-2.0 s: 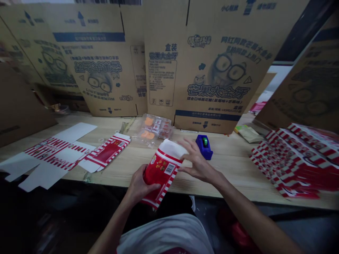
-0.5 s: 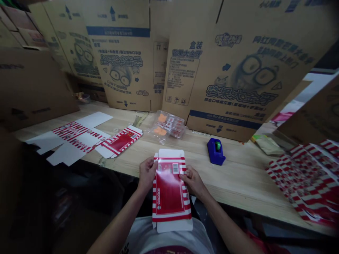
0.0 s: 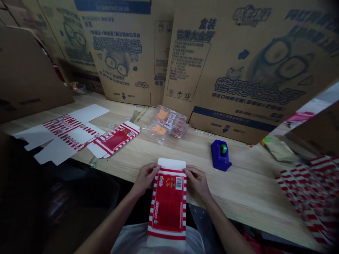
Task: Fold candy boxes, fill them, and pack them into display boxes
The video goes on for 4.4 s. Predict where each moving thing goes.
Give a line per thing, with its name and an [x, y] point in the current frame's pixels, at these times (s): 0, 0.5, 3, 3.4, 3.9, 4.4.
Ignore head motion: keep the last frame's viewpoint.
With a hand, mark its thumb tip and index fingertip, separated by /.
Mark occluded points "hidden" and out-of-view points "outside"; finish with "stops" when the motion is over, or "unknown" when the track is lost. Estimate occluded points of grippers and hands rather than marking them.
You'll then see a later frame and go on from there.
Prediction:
red and white striped candy box: [168, 203] [170, 202] [151, 194] [151, 201] [148, 176] [152, 174]
left hand: [162, 167]/[163, 169] [162, 167]/[162, 168] [168, 163]/[166, 163] [171, 170]/[169, 170] [133, 153]/[131, 152] unknown
right hand: [185, 171]/[183, 173] [184, 169]/[182, 171] [223, 167]/[218, 171] [170, 175]/[177, 177] [170, 139]/[172, 145] [165, 106]/[166, 106]

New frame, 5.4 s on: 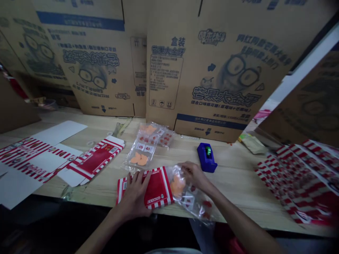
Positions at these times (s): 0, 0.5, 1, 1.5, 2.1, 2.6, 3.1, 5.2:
red and white striped candy box: [148, 189] [152, 194] [150, 194] [156, 197] [160, 244] [150, 250] [138, 253] [165, 233]
clear packet of gummy candy: [192, 195] [183, 192] [187, 193] hidden hidden hidden hidden hidden
left hand: [148, 208]/[150, 173] [149, 215]/[154, 179] [148, 216]/[152, 182] [155, 217]/[155, 181] [150, 204]/[142, 182] [152, 204]/[147, 206] [147, 205]/[148, 210] [159, 200]/[155, 203]
right hand: [182, 169]/[176, 167] [172, 185]/[165, 183] [220, 134]/[236, 112] [176, 201]/[180, 184] [178, 199]/[181, 187] [173, 198]/[176, 198] [170, 201]/[168, 205] [213, 172]/[213, 176]

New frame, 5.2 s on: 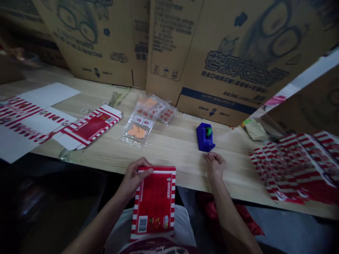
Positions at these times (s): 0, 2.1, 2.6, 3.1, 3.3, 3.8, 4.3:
red and white striped candy box: [155, 202] outside outside hidden hidden hidden hidden
red and white striped candy box: [91, 127] hidden hidden [118, 135] [160, 155] [155, 163] [156, 165]
right hand: [209, 151]/[207, 155] outside outside [223, 170]/[222, 159] [159, 177]/[157, 154] [165, 163]/[164, 160] [169, 157]/[167, 156]

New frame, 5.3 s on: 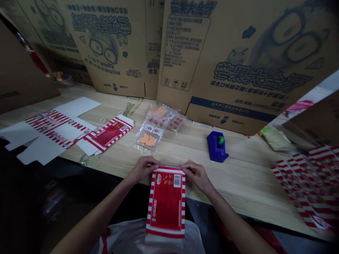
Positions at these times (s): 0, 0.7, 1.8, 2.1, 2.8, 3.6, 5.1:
red and white striped candy box: [167, 201] [167, 203] [152, 188] [147, 192] [143, 203] [129, 170] [150, 168]
clear packet of gummy candy: [151, 131] [151, 131] [151, 131] [151, 131] [151, 131] hidden [179, 167]
left hand: [161, 168]/[160, 166] [162, 169]/[162, 171] [164, 160]/[161, 158] [166, 163]/[164, 162] [168, 173]/[168, 172] [102, 172]/[97, 168] [155, 187]/[156, 157]

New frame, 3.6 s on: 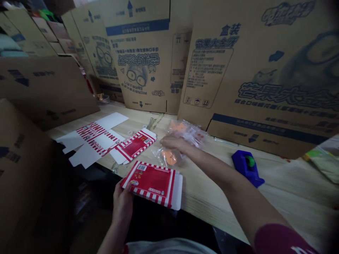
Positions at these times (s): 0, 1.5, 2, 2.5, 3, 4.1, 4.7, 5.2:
red and white striped candy box: [153, 183] [181, 188] [209, 215] [211, 230] [207, 229] [212, 230] [232, 240] outside
clear packet of gummy candy: hidden [202, 188] [195, 172] hidden hidden hidden hidden hidden
left hand: [130, 182]/[126, 178] [177, 207]/[178, 173] [184, 194]/[175, 172] [185, 202]/[182, 197] [182, 195]/[180, 196] [183, 194]/[182, 198] [190, 197]/[186, 196] [197, 198]/[191, 195]

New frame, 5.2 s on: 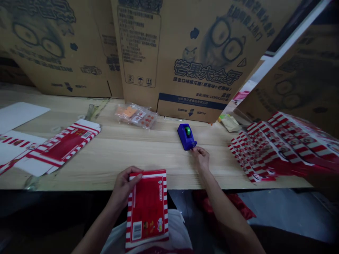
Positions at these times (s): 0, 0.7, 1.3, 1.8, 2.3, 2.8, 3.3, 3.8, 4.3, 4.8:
red and white striped candy box: [148, 208] hidden hidden [155, 194] [191, 159] stops
red and white striped candy box: [63, 146] [63, 146] [63, 146] [69, 143] [65, 146] [92, 145] [118, 171] [133, 195] [132, 197] [127, 203]
left hand: [143, 174]/[140, 174] [147, 179]/[145, 180] [146, 190]/[147, 185] [82, 150]/[61, 135] [74, 150]/[60, 137] [99, 166]/[78, 140] [107, 157]/[110, 167] [119, 172]/[114, 156] [120, 166]/[122, 165] [120, 172]/[122, 171]
right hand: [194, 147]/[193, 150] [148, 184]/[156, 172] [156, 199]/[158, 184] unknown

